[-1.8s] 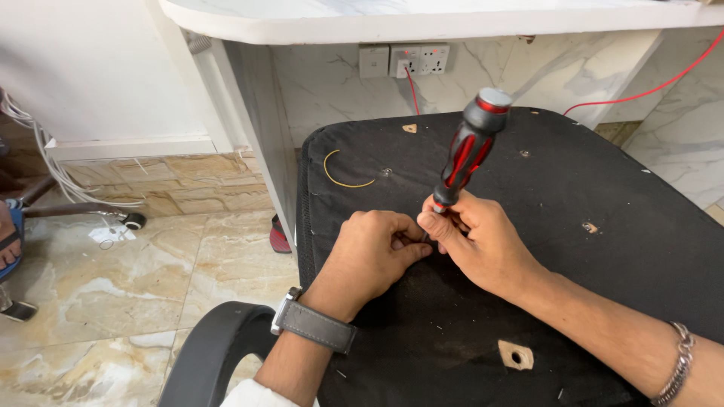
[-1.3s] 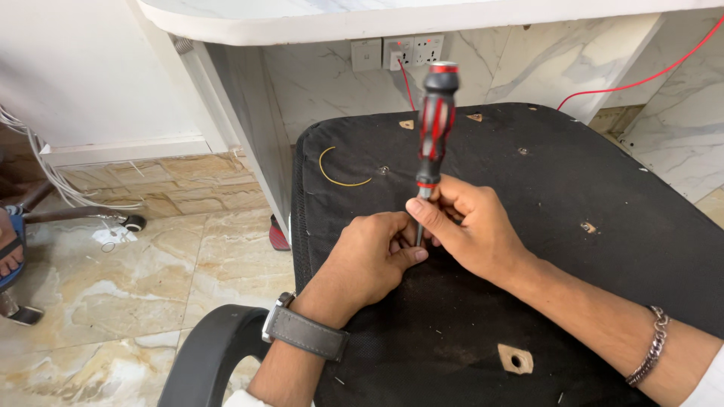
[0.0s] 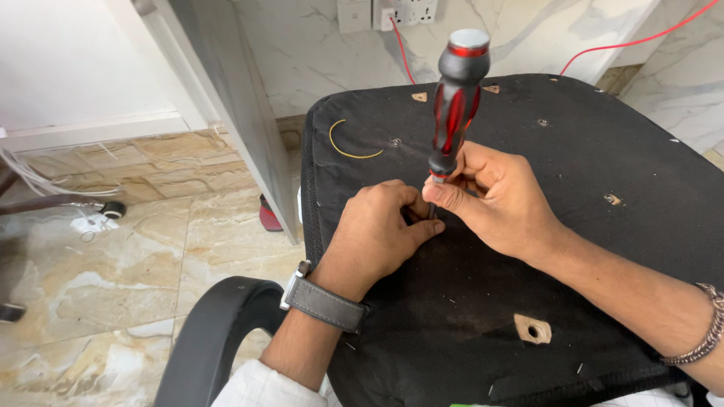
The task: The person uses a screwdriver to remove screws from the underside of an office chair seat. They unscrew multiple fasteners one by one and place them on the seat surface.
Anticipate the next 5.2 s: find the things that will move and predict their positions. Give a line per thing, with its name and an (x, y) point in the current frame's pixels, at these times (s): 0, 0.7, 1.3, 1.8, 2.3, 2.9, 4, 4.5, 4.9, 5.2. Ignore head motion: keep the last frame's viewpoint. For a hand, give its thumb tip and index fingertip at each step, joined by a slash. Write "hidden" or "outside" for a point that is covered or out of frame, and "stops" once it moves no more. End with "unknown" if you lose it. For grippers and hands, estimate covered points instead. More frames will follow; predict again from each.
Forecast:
red and black screwdriver: (450, 127) (456, 114) (436, 119) (438, 120) (427, 116) (404, 114) (443, 123) (438, 114) (449, 112) (433, 116)
left hand: (442, 229)/(421, 218) (444, 227)/(418, 216) (419, 231)/(406, 223) (418, 230)/(403, 224) (421, 225)/(405, 220) (419, 220)/(404, 217) (440, 220)/(422, 214) stops
right hand: (429, 191)/(435, 188) (438, 182)/(428, 182) (410, 188)/(412, 182) (409, 189)/(414, 179) (407, 187)/(404, 175) (410, 174)/(393, 176) (430, 190)/(420, 184) (435, 175)/(431, 168) (434, 179)/(424, 179) (430, 185)/(421, 174)

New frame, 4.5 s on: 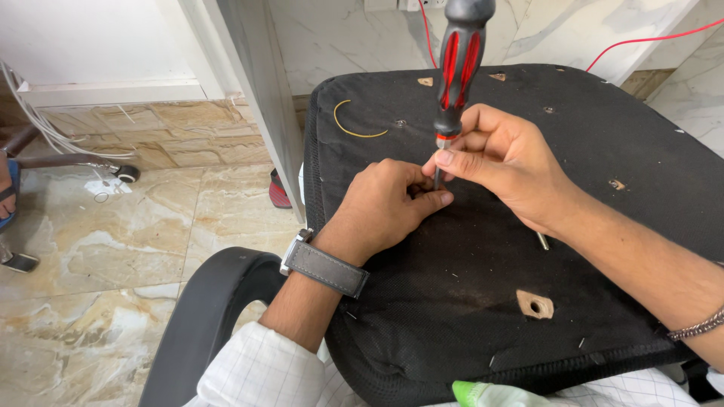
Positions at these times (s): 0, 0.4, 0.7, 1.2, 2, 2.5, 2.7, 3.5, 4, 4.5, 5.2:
right hand: (445, 154)/(442, 148) (444, 159)/(434, 160) (440, 165)/(431, 154) (443, 162)/(435, 157) (443, 163)/(435, 156) (434, 173)/(437, 164) (436, 169)/(440, 164) (441, 162)/(429, 161) (439, 162)/(428, 155) (437, 162)/(435, 162) (434, 161)/(427, 160)

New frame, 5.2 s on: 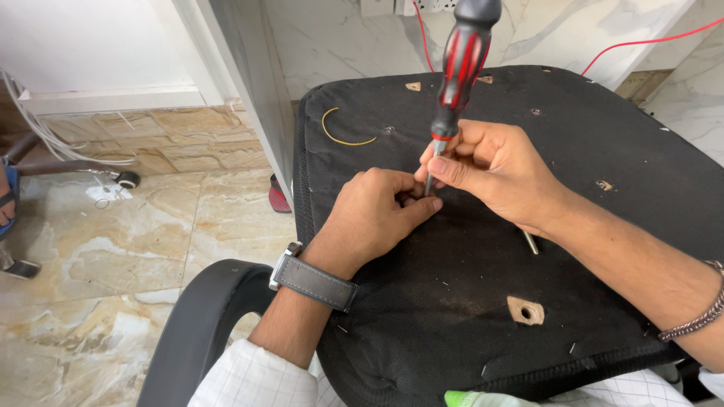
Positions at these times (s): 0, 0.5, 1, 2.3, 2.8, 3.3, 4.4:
red and black screwdriver: (454, 93) (425, 102) (411, 103) stops
left hand: (437, 208)/(416, 208) (416, 216)/(397, 216) (415, 213)/(393, 219) (415, 212)/(396, 214) (415, 216)/(394, 213) stops
right hand: (433, 164)/(426, 163) (407, 168)/(402, 166) (409, 165)/(396, 158) (405, 169)/(391, 173) stops

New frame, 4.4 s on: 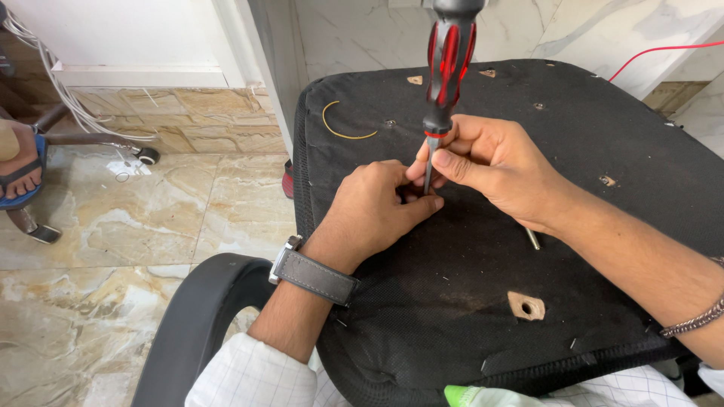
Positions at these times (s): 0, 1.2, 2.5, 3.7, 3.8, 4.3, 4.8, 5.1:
red and black screwdriver: (443, 89) (449, 86) (453, 89) (452, 84) (451, 85) (446, 87) (457, 95) (458, 98)

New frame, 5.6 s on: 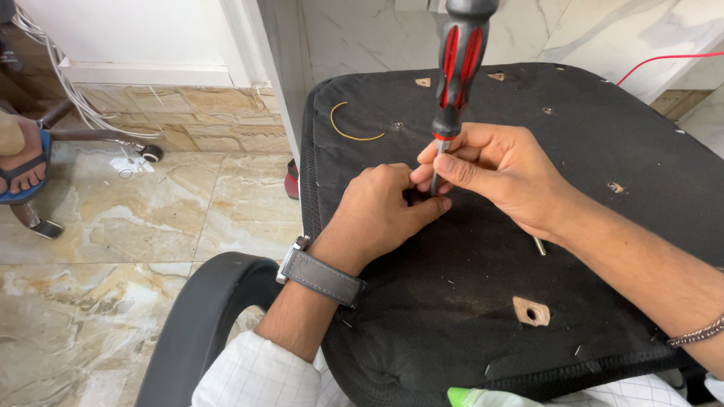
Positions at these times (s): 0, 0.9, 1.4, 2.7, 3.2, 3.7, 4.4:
red and black screwdriver: (454, 94) (468, 99) (465, 112) (472, 90) (461, 93) (460, 97) (459, 102)
left hand: (445, 209)/(415, 203) (446, 213)/(415, 207) (443, 214)/(415, 207) (436, 216)/(424, 199) (436, 217)/(433, 197) (436, 218)/(433, 201) (443, 221)/(424, 207)
right hand: (439, 162)/(425, 162) (440, 165)/(436, 163) (437, 165)/(427, 179) (448, 148)/(444, 146) (441, 161)/(442, 148) (443, 157)/(433, 154) (437, 168)/(425, 150)

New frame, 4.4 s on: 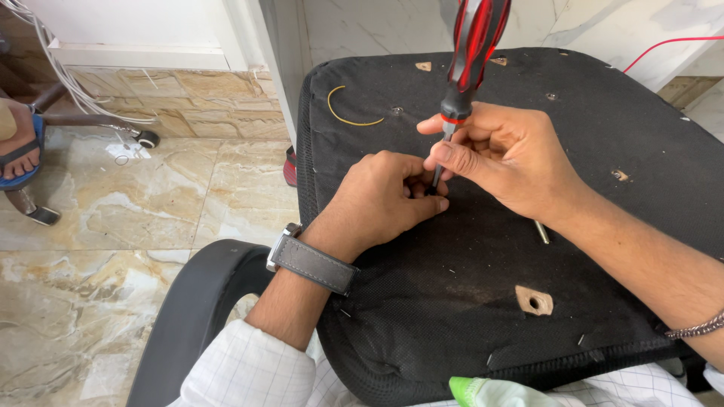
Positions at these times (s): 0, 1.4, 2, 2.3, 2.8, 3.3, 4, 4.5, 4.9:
red and black screwdriver: (464, 81) (454, 79) (474, 71) (472, 81) (450, 94) (465, 92) (465, 84) (471, 90) (470, 90)
right hand: (441, 152)/(427, 134) (444, 148)/(430, 150) (454, 134)/(454, 129) (444, 151)/(446, 144) (440, 161)/(426, 165) (440, 160)/(441, 153) (444, 153)/(436, 152) (447, 153)/(440, 152) (443, 158)/(444, 134)

